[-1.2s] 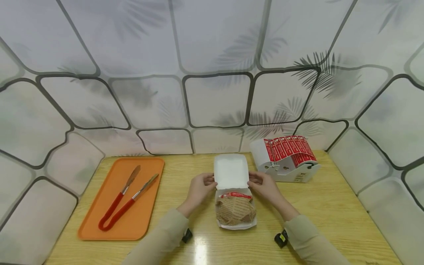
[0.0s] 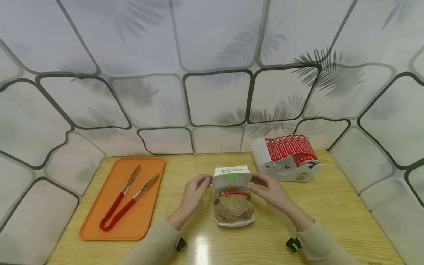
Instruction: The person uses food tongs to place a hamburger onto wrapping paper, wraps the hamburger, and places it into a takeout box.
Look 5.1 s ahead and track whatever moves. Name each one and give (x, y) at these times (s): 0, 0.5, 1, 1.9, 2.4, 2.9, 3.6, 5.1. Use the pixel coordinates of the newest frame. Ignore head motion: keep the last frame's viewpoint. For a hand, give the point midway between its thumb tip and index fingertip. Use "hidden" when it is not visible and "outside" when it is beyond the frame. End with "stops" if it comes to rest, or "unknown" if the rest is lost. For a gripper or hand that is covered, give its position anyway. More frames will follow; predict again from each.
left hand: (212, 178) (215, 186) (217, 198) (227, 211) (230, 209) stops
right hand: (248, 180) (248, 189) (248, 201) (246, 206) (247, 210) (244, 210) (239, 210) (242, 213)

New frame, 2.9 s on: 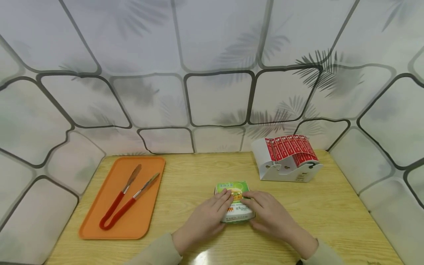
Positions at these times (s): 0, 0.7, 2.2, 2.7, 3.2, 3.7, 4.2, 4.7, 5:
white and green clamshell burger box: (234, 202) (234, 202) (235, 202) (234, 201) (233, 201) (232, 195) (229, 194) stops
left hand: (229, 208) (230, 208) (229, 208) (228, 206) (224, 200) (220, 186) (219, 181) (221, 183) (225, 186)
right hand: (245, 210) (239, 210) (242, 212) (242, 208) (241, 199) (241, 188) (238, 185) (229, 185) (228, 185)

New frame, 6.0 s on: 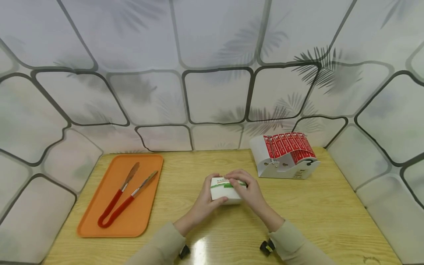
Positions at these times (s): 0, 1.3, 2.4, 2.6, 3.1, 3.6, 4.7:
white and green clamshell burger box: (227, 190) (228, 191) (227, 194) (226, 194) (225, 191) (223, 189) (221, 183)
left hand: (223, 184) (224, 187) (221, 194) (221, 196) (218, 199) (217, 200) (214, 196)
right hand: (227, 179) (233, 183) (233, 194) (233, 197) (232, 200) (233, 200) (230, 193)

